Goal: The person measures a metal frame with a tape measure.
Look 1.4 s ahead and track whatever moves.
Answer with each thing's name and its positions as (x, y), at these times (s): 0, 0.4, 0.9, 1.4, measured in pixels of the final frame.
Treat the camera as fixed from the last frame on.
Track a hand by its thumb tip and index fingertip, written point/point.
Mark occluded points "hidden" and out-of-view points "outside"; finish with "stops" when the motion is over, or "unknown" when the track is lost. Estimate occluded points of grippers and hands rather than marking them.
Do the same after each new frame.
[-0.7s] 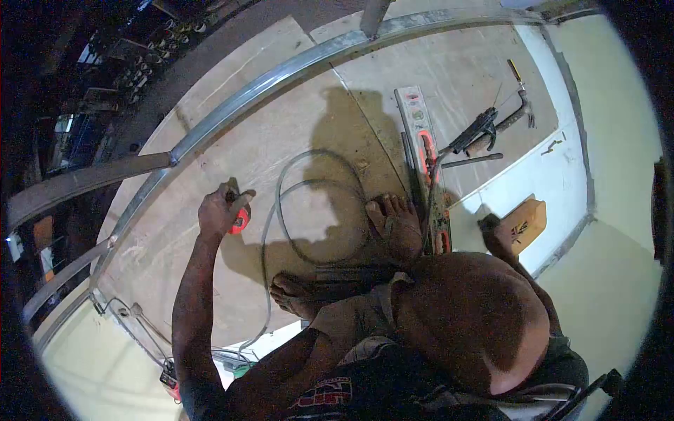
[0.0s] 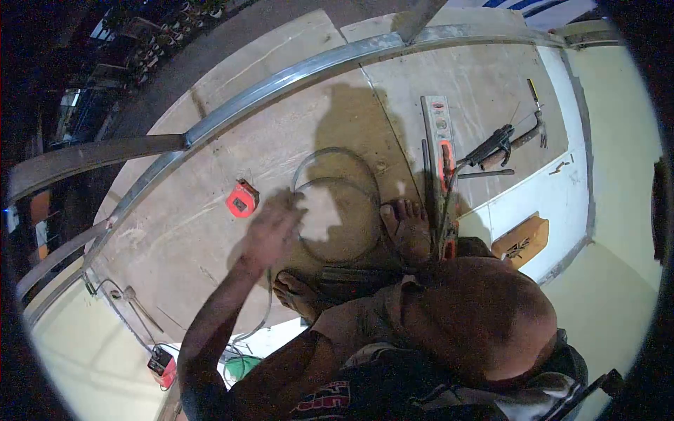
left hand: (301, 229)/(299, 206) (279, 303)/(273, 302) (440, 288)/(431, 278) (339, 295)/(329, 286)
right hand: (389, 225)/(391, 205) (386, 222)/(387, 204) (483, 194)/(487, 193) (425, 173)/(420, 159)

